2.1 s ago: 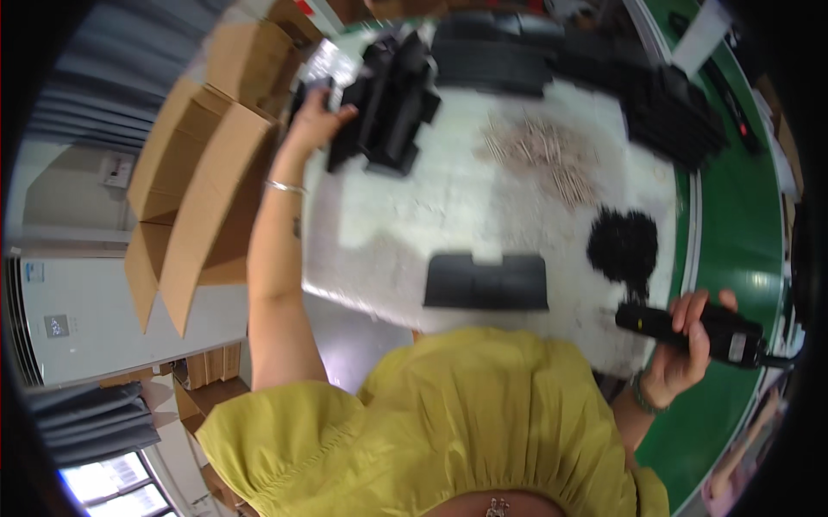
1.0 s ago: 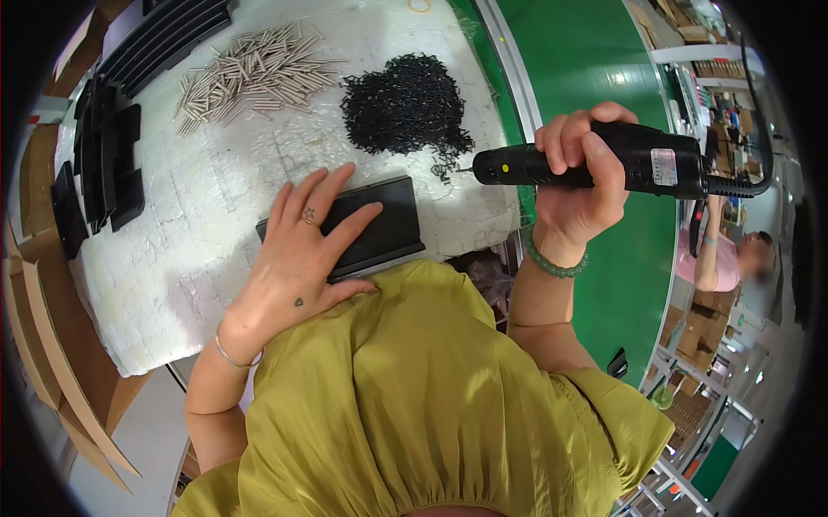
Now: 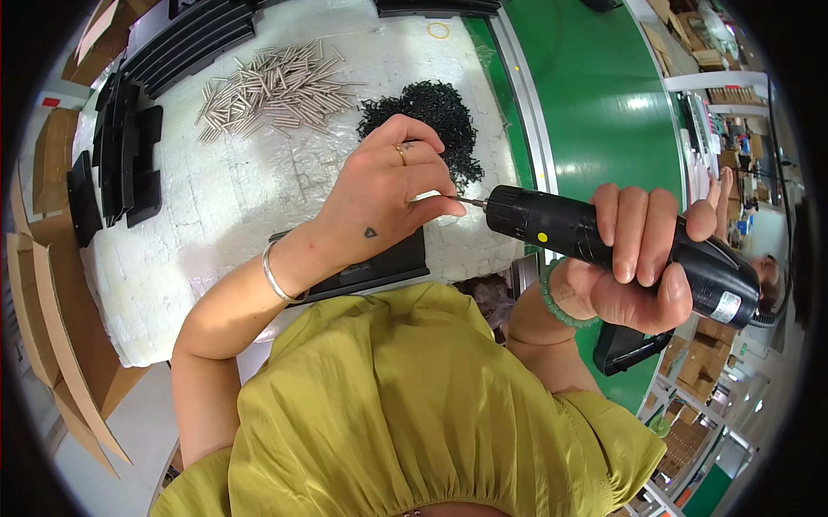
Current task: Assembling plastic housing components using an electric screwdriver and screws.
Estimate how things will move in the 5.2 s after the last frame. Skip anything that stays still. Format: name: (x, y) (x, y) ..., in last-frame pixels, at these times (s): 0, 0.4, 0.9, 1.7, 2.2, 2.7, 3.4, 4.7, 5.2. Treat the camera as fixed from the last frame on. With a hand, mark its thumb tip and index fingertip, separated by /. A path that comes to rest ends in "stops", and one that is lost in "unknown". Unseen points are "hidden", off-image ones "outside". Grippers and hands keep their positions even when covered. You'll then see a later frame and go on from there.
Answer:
black electric screwdriver: (621, 243) (586, 275) (563, 227) (492, 289) (417, 293) (390, 284) (344, 298) (590, 219) (600, 232)
left hand: (453, 207)/(446, 188) (435, 226)/(431, 215) (313, 141)/(317, 131) (321, 222)/(317, 217) (326, 246)/(321, 239) (328, 246)/(324, 240) (346, 253)/(339, 254) (427, 201)/(424, 174) (430, 184)/(421, 173)
right hand: (674, 286)/(710, 220) (598, 333)/(651, 276) (593, 254)/(641, 177) (515, 344)/(575, 281) (420, 348)/(440, 289) (404, 325)/(402, 259) (327, 329)/(329, 283) (622, 222)/(651, 168) (659, 275)/(698, 207)

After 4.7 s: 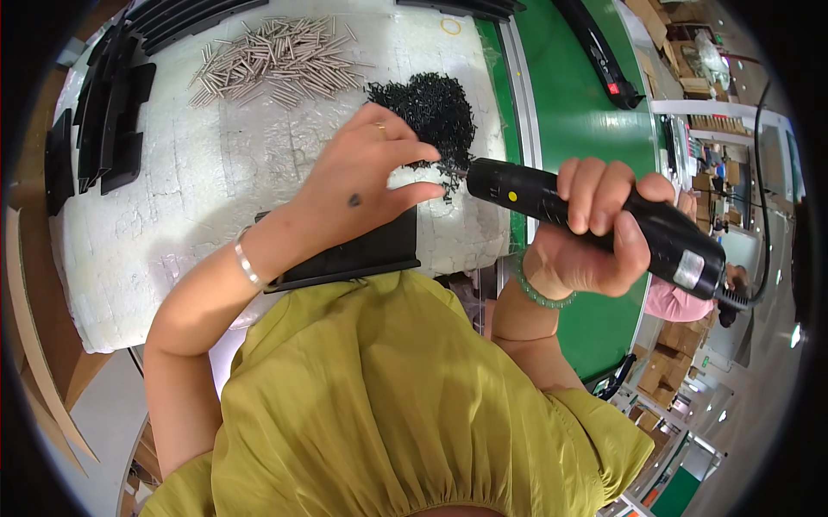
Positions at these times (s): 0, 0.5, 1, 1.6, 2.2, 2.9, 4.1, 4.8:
black electric screwdriver: (598, 217) (610, 229) (592, 253) (593, 233) (500, 258) (509, 270) (499, 287) (498, 270)
left hand: (426, 189)/(428, 161) (433, 171)/(428, 159) (417, 181)/(416, 168) (325, 74)/(329, 73) (325, 225)/(325, 216) (338, 223)/(358, 204) (333, 225)/(336, 212) (332, 224)/(335, 218)
right hand: (628, 222)/(656, 177) (661, 270)/(697, 214) (622, 304)/(669, 260) (615, 262)/(657, 211) (508, 306)/(557, 240) (554, 341)/(612, 276) (511, 365)/(565, 320) (498, 324)/(548, 260)

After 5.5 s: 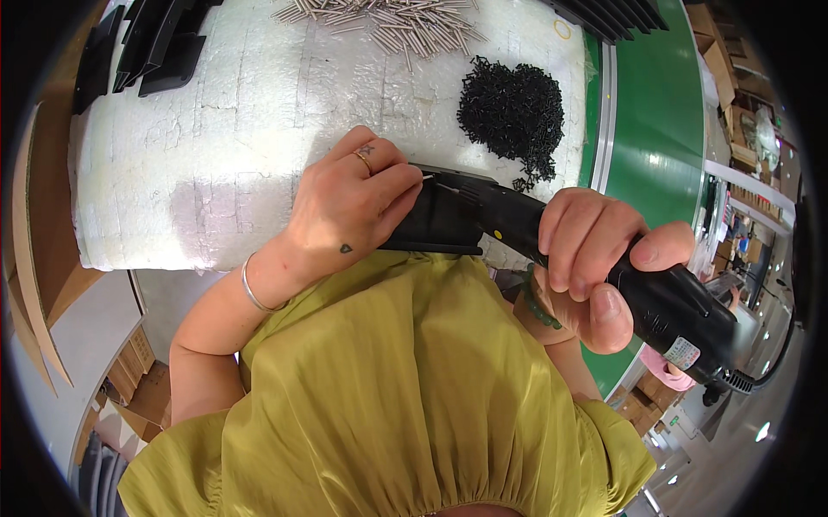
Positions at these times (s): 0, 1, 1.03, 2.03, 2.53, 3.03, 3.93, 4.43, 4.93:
black electric screwdriver: (608, 265) (603, 246) (603, 245) (565, 249) (564, 242) (651, 252) (669, 264) (678, 265) (679, 272)
black plastic housing panel: (411, 211) (411, 210) (411, 210) (412, 206) (408, 207) (414, 223) (380, 198) stops
small metal spring: (426, 178) (426, 178) (426, 177) (431, 182) (425, 182) (420, 205) hidden hidden hidden
left hand: (407, 187)/(414, 177) (405, 189)/(410, 180) (405, 189)/(409, 181) (411, 201)/(414, 198) (407, 200)/(398, 203) (371, 264)/(408, 187) (520, 174)/(526, 158) (530, 161)/(543, 145) (538, 167)/(536, 154)
right hand: (589, 304)/(661, 256) (606, 293)/(657, 233) (608, 290)/(658, 231) (511, 288)/(570, 220) (531, 283)/(578, 204) (674, 252)/(698, 218) (693, 277)/(724, 247) (702, 289)/(735, 262) (705, 306)/(740, 278)

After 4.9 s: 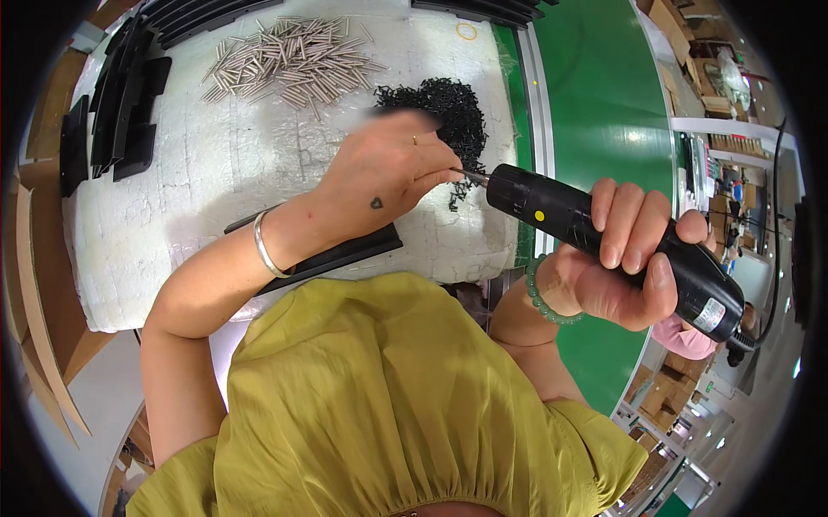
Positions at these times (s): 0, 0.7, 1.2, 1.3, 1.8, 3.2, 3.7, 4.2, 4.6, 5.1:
black electric screwdriver: (616, 243) (588, 243) (487, 256) (445, 259) (340, 250) (276, 267) (242, 254) (312, 222) (522, 210) (550, 284)
black plastic housing panel: (321, 243) (321, 243) (321, 243) (321, 243) (315, 239) (309, 239) (305, 238) (303, 237) (319, 242) (311, 247)
small metal spring: hidden hidden (274, 193) (289, 205) (295, 212) (307, 214) (311, 215) (307, 215) hidden hidden
left hand: (455, 176)/(451, 165) (308, 102)/(312, 98) (273, 196)/(270, 189) (271, 212)/(266, 205) (277, 234)/(278, 221) (294, 238)/(287, 231) (303, 240)/(295, 236) (311, 246)/(296, 235) (332, 281)/(334, 209) (377, 220)/(389, 203)
right hand: (663, 273)/(701, 224) (620, 280)/(660, 227) (512, 300)/(573, 216) (457, 311)/(508, 221) (348, 292)/(342, 203) (284, 322)/(274, 263) (251, 306)/(237, 241) (371, 285)/(290, 163) (513, 196)/(540, 141) (615, 360)/(665, 287)

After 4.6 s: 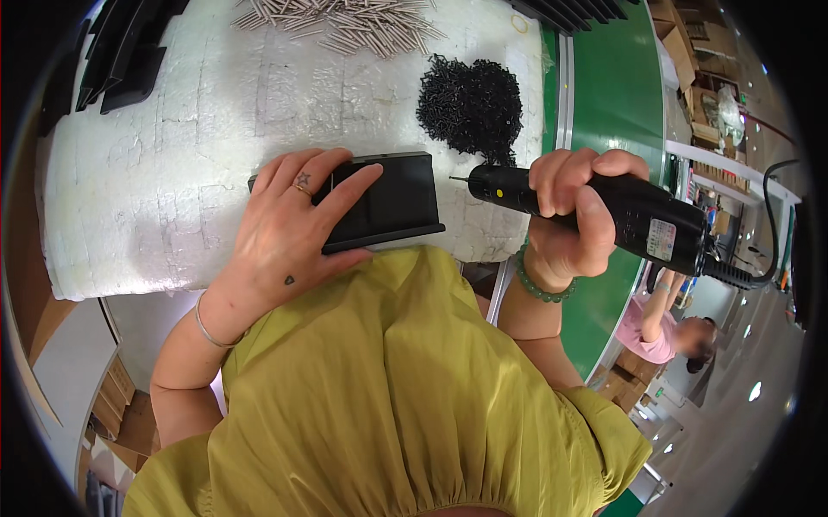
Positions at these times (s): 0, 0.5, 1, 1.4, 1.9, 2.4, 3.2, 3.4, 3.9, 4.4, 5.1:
black electric screwdriver: (589, 207) (627, 274) (616, 291) (617, 287) (619, 276) (548, 271) (526, 253) (511, 246) (485, 245) (604, 174) (641, 296)
black plastic housing panel: (352, 204) (345, 208) (345, 208) (345, 208) (345, 208) (346, 207) (345, 206) (343, 205) (342, 202) (336, 207) (586, 144)
left hand: (352, 248)/(374, 170) (422, 189)/(440, 174) (408, 154)/(430, 165) (441, 153)/(451, 147) (321, 47)/(323, 39) (334, 188)/(337, 180) (335, 193)/(338, 184) (339, 194)/(342, 189) (347, 197)/(340, 198) (359, 225)/(360, 181) (595, 168)/(576, 134)
right hand: (584, 194)/(613, 153) (667, 335)/(705, 286) (666, 385)/(713, 347) (648, 385)/(707, 346) (652, 344)/(705, 308) (537, 327)/(605, 267) (501, 294)/(561, 225) (474, 287)/(539, 225) (418, 267)/(479, 196) (686, 194)/(702, 134) (662, 311)/(674, 283)

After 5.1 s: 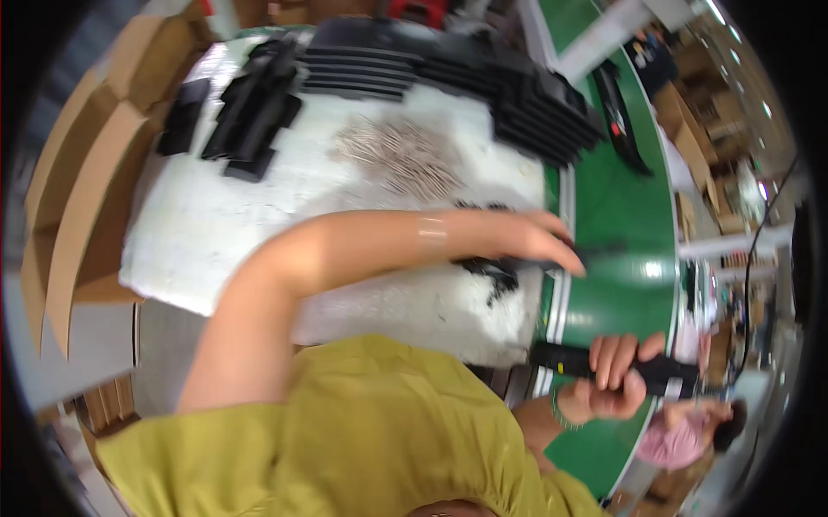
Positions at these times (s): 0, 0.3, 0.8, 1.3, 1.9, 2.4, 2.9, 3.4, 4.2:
black electric screwdriver: (616, 368) (614, 413) (596, 339) (588, 340) (576, 337) (594, 313) (598, 316) (609, 326) (615, 327)
black plastic housing panel: (563, 256) (606, 383) stops
black plastic housing panel: (184, 116) (184, 116) (184, 116) (188, 166) (303, 215) (371, 300) (392, 299) stops
left hand: (576, 275)/(570, 254) (624, 355)/(630, 331) (268, 61)/(260, 54) (200, 168)/(165, 144) (262, 220)/(317, 190) (348, 316)/(346, 245) (355, 327)/(379, 274) (477, 290)/(494, 271) (501, 276)/(505, 270)
right hand: (636, 376)/(649, 351) (634, 425)/(653, 398) (609, 332)/(618, 310) (598, 333)/(608, 308) (588, 338)/(599, 306) (595, 307)/(612, 280) (594, 302)/(609, 283) (619, 321)/(638, 296) (639, 341)/(665, 306)

